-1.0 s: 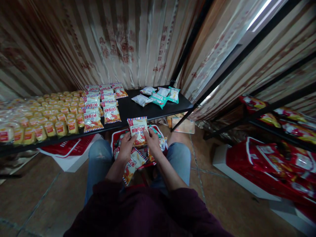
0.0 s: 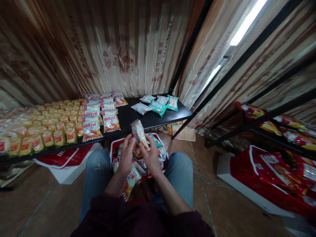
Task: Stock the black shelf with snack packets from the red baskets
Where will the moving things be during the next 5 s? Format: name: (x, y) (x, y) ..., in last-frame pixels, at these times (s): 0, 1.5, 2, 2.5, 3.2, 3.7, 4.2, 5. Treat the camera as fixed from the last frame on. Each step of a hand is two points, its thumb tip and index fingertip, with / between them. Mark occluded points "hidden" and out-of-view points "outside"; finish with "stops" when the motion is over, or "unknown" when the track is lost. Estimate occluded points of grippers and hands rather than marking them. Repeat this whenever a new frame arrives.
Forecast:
cream snack packet with striped edges: (140, 134) (132, 134) (132, 128) (136, 122) (132, 110) (127, 104) (123, 103) (123, 103)
left hand: (134, 139)/(132, 135) (132, 134)/(132, 131) (130, 130)/(130, 127) (129, 122)/(132, 118) (131, 114)/(132, 112) (130, 107)/(129, 105) (127, 105)/(127, 103) (129, 105)/(131, 103)
right hand: (142, 144)/(143, 135) (132, 149)/(136, 134) (134, 140)/(134, 130) (136, 129)/(139, 120) (134, 113)/(134, 113) (130, 106)/(130, 106) (127, 106)/(127, 104) (127, 105)/(127, 101)

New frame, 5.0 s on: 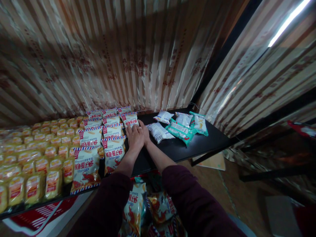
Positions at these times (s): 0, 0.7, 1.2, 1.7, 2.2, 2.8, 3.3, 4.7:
cream snack packet with striped edges: (159, 132) (159, 132) (158, 131) (163, 155) (168, 198) outside outside (165, 223)
left hand: (139, 129)/(142, 125) (139, 129)/(137, 123) (156, 138)/(156, 134) (158, 161)/(158, 158) (162, 190)/(164, 182) (175, 236)/(171, 222) outside/(160, 208) (149, 196)/(149, 190)

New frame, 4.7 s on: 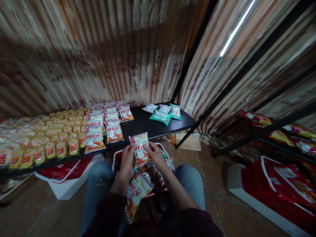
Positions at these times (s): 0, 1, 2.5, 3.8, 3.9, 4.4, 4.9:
cream snack packet with striped edges: (141, 149) (137, 143) (135, 137) (128, 117) (129, 117) (128, 118) (126, 118)
left hand: (135, 145)/(136, 145) (131, 135)/(131, 138) (134, 139)/(135, 138) (135, 125)/(134, 121) (134, 126)/(132, 122) (133, 128)/(130, 123) (134, 130)/(131, 121)
right hand: (145, 146)/(143, 143) (145, 148)/(144, 144) (141, 147)/(141, 138) (135, 121)/(134, 119) (134, 122)/(134, 121) (133, 123)/(134, 120) (133, 111)/(130, 113)

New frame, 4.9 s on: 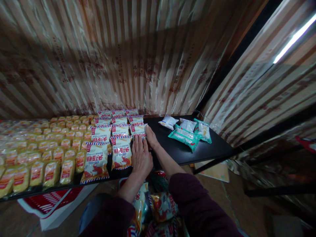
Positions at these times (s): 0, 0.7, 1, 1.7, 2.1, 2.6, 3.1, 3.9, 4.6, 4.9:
cream snack packet with striped edges: hidden hidden hidden (171, 208) (161, 203) (164, 200) (159, 196) (168, 233) (170, 210) (168, 226)
left hand: (148, 153)/(145, 139) (149, 155)/(147, 142) (154, 181)/(155, 170) (159, 221)/(158, 207) (145, 209)/(148, 204) (146, 203)/(149, 198) (148, 209)/(145, 202) (170, 236)/(161, 218) (152, 225)/(149, 213) outside/(162, 216)
right hand: (148, 125)/(143, 126) (150, 131)/(148, 130) (165, 152)/(160, 147) (187, 223)/(181, 203) (177, 218)/(173, 200) unknown

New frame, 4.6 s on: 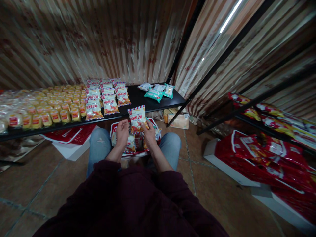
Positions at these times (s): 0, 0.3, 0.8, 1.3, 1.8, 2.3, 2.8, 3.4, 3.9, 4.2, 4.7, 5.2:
cream snack packet with striped edges: (138, 118) (134, 120) (127, 120) (136, 117) (146, 111) (134, 108) (129, 100) (128, 99) (127, 99) (127, 98) (127, 100) (131, 99)
left hand: (128, 123)/(127, 121) (134, 121)/(133, 119) (126, 120)/(130, 119) (131, 120)/(132, 116) (139, 117)/(136, 114) (133, 113)/(131, 110) (129, 110)/(125, 103) (127, 111)/(126, 104) (127, 112)/(126, 105) (127, 111)/(126, 105) (127, 111)/(127, 105) (128, 103)/(128, 103)
right hand: (142, 123)/(143, 119) (134, 129)/(136, 120) (135, 130)/(132, 125) (134, 129)/(139, 119) (147, 116)/(146, 115) (136, 109)/(136, 109) (131, 99)/(132, 100) (130, 99)/(132, 98) (130, 99)/(131, 98) (129, 98)/(131, 98) (131, 99)/(132, 98) (134, 100)/(135, 98)

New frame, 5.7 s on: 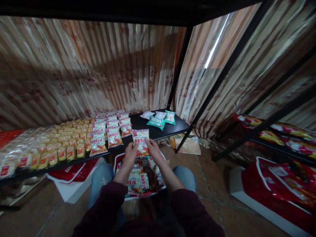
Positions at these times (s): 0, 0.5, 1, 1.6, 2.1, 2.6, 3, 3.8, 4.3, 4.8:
cream snack packet with striped edges: (141, 143) (138, 158) (133, 150) (135, 142) (133, 136) (129, 130) (129, 131) (129, 131) (127, 130) (126, 131)
left hand: (139, 141)/(138, 144) (135, 152)/(133, 155) (129, 143)/(129, 147) (131, 142)/(130, 143) (130, 142)/(129, 140) (130, 140)/(126, 133) (130, 144)/(129, 136) (129, 142)/(127, 133) (128, 141)/(125, 132) (127, 140)/(124, 131)
right hand: (145, 139)/(143, 142) (143, 155)/(141, 156) (141, 157)/(141, 154) (140, 149)/(140, 145) (138, 142)/(138, 140) (134, 135)/(135, 134) (133, 137)/(135, 135) (132, 125)/(134, 123) (129, 126)/(131, 123) (128, 126)/(130, 124)

